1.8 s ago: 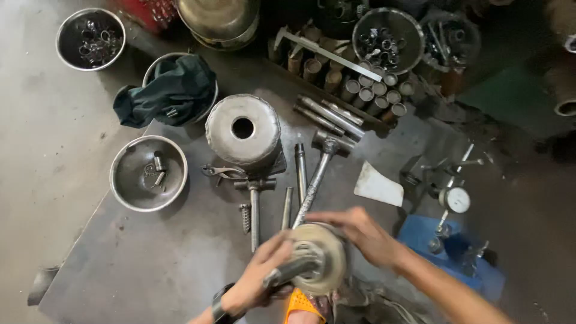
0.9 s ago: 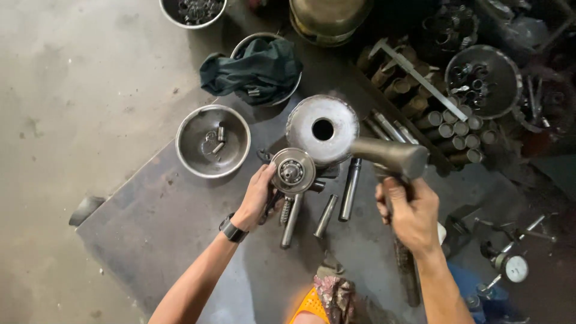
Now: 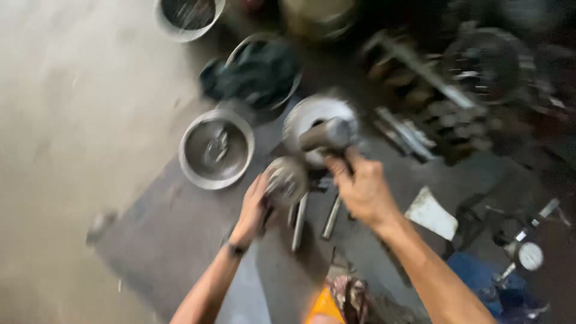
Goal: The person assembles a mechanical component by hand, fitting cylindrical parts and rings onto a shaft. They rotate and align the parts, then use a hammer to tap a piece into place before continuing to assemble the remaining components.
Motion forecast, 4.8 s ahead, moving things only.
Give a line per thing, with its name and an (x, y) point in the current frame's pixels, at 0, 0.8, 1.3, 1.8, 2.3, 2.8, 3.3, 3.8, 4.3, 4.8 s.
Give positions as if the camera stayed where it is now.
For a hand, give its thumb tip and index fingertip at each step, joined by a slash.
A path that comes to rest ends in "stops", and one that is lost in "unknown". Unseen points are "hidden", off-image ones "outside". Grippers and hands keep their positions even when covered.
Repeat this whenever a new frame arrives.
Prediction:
steel crankshaft with connecting rod: (285, 182) (321, 226) outside (502, 303) (501, 289) (472, 285) (470, 284) (474, 284) (469, 284) (477, 285)
large metal hammer: (351, 176) (407, 185) stops
left hand: (267, 171)/(281, 173) (305, 214)/(328, 235) outside/(574, 306) (458, 277)/(459, 271) (462, 269)/(461, 259) (479, 289)/(465, 248) (475, 287)/(460, 248) (475, 288)/(458, 248) (475, 287)/(458, 248) (473, 287)/(463, 249)
right hand: (330, 161)/(335, 158) (423, 245)/(408, 201) outside outside/(540, 320) (530, 322)/(538, 300) outside outside outside outside outside

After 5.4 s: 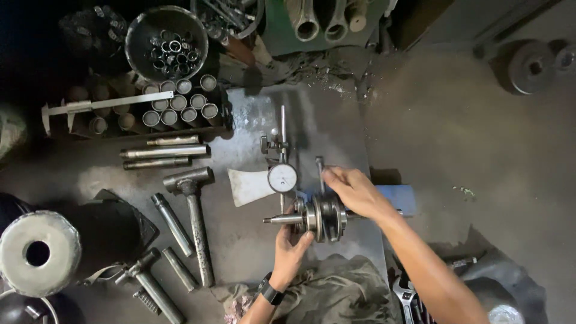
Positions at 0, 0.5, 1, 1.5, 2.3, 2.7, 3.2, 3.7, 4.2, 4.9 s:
steel crankshaft with connecting rod: (325, 220) (359, 249) (343, 249) (341, 228) (336, 220) stops
left hand: (310, 233)/(296, 207) (251, 208)/(250, 190) (297, 212)/(318, 204) (302, 236)/(307, 236) (308, 235)/(293, 212) (319, 238)/(298, 209) stops
right hand: (328, 179)/(337, 187) (366, 246)/(362, 236) (395, 296)/(373, 277) (374, 235)/(371, 218) (390, 214)/(386, 214) (383, 224)/(379, 221) (383, 223)/(379, 222) (382, 221)/(378, 220) (380, 219)/(377, 223) (379, 226)/(376, 219)

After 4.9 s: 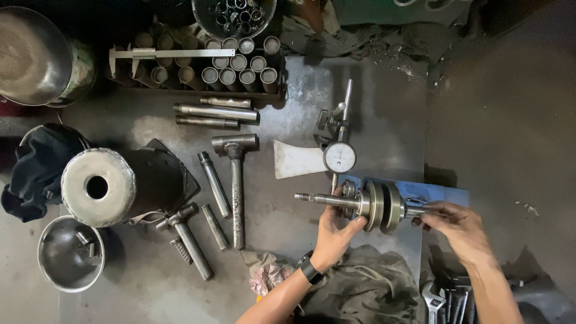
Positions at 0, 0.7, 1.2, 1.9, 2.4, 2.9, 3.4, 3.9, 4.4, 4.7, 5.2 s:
steel crankshaft with connecting rod: (381, 205) (380, 206) (381, 208) (379, 208) (378, 208) (378, 204) (372, 200) (363, 197) stops
blue truing stand: (409, 194) (409, 194) (409, 194) (409, 194) (409, 194) (409, 194) (409, 194) (399, 187) (392, 187) (398, 188) (398, 188)
left hand: (362, 220)/(343, 187) (362, 221)/(344, 188) (363, 222)/(343, 188) (362, 222)/(343, 187) (359, 222)/(342, 187) (344, 223)/(335, 200) (343, 222)/(332, 201) (352, 206)/(345, 162) (347, 210)/(336, 165) (347, 222)/(334, 172) (343, 229)/(326, 189)
right hand: (427, 219)/(424, 212) (425, 220)/(422, 211) (422, 226)/(426, 209) (421, 225)/(422, 209) (426, 216)/(424, 218) (430, 209)/(422, 211) (449, 189)/(431, 188) (437, 209)/(437, 168) (431, 212)/(431, 170) (439, 186)/(453, 166) (419, 204)/(414, 213)

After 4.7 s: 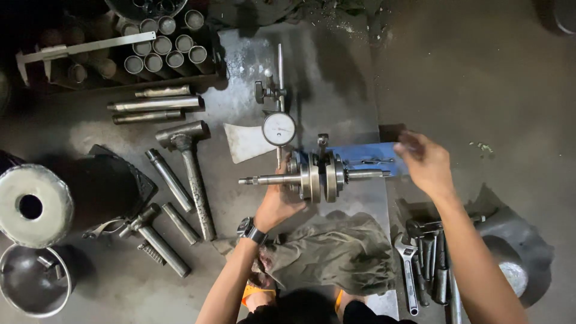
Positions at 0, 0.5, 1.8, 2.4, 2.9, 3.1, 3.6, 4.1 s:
left hand: (309, 203)/(288, 155) (304, 211)/(283, 173) (286, 190)/(285, 173) (298, 193)/(284, 165) (295, 193)/(283, 168) stops
right hand: (392, 154)/(404, 132) (374, 175)/(372, 184) (374, 176)/(370, 179) (373, 174)/(366, 180) (369, 176)/(365, 179) (363, 183)/(363, 167) (364, 184)/(362, 167) (365, 191)/(362, 167)

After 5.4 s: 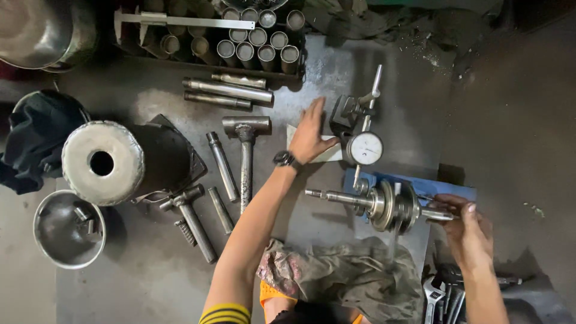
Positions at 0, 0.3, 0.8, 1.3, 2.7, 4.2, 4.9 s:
steel crankshaft with connecting rod: (394, 207) (399, 209) (405, 211) (409, 217) (405, 215) (391, 207) (392, 207)
dial indicator on magnetic base: (364, 135) (364, 133) (330, 131) (326, 137) (325, 139) (316, 140) (316, 140)
left hand: (336, 138)/(321, 95) (340, 134)/(339, 90) (318, 126)/(313, 92) (316, 131)/(311, 93) (314, 133)/(307, 95) (371, 225)/(353, 185) (372, 225)/(353, 185)
right hand: (472, 204)/(444, 198) (480, 216)/(453, 209) (494, 214)/(456, 206) (463, 217)/(458, 212) (459, 220)/(448, 221) (448, 206)/(436, 214) (450, 208)/(440, 206)

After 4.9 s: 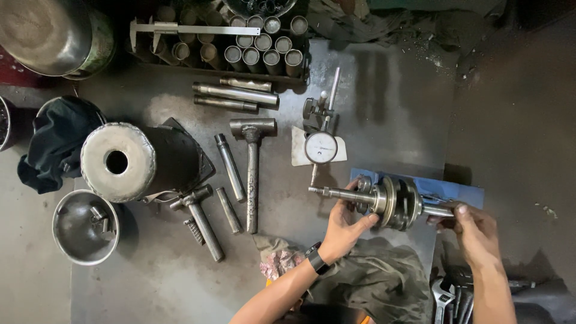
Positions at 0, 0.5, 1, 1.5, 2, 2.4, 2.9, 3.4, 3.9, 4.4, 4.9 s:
steel crankshaft with connecting rod: (398, 202) (398, 203) (397, 203) (393, 199) (403, 201) (440, 244) (407, 207) (391, 201) (385, 198) (382, 201) (383, 202)
left hand: (376, 219)/(359, 180) (376, 218)/(358, 180) (376, 219)/(359, 180) (371, 214)/(355, 180) (345, 217)/(333, 188) (305, 156)/(327, 144) (368, 168)/(393, 158) (350, 203)/(352, 197) (347, 199)/(348, 192) (365, 216)/(349, 180) (368, 216)/(351, 180)
right hand: (457, 206)/(447, 204) (447, 214)/(445, 208) (454, 206)/(444, 207) (443, 212)/(444, 201) (402, 209)/(406, 190) (457, 238)/(448, 218) (425, 295)/(418, 253) (434, 221)/(435, 200) (428, 215)/(424, 196) (464, 206)/(455, 218) (459, 216)/(452, 215)

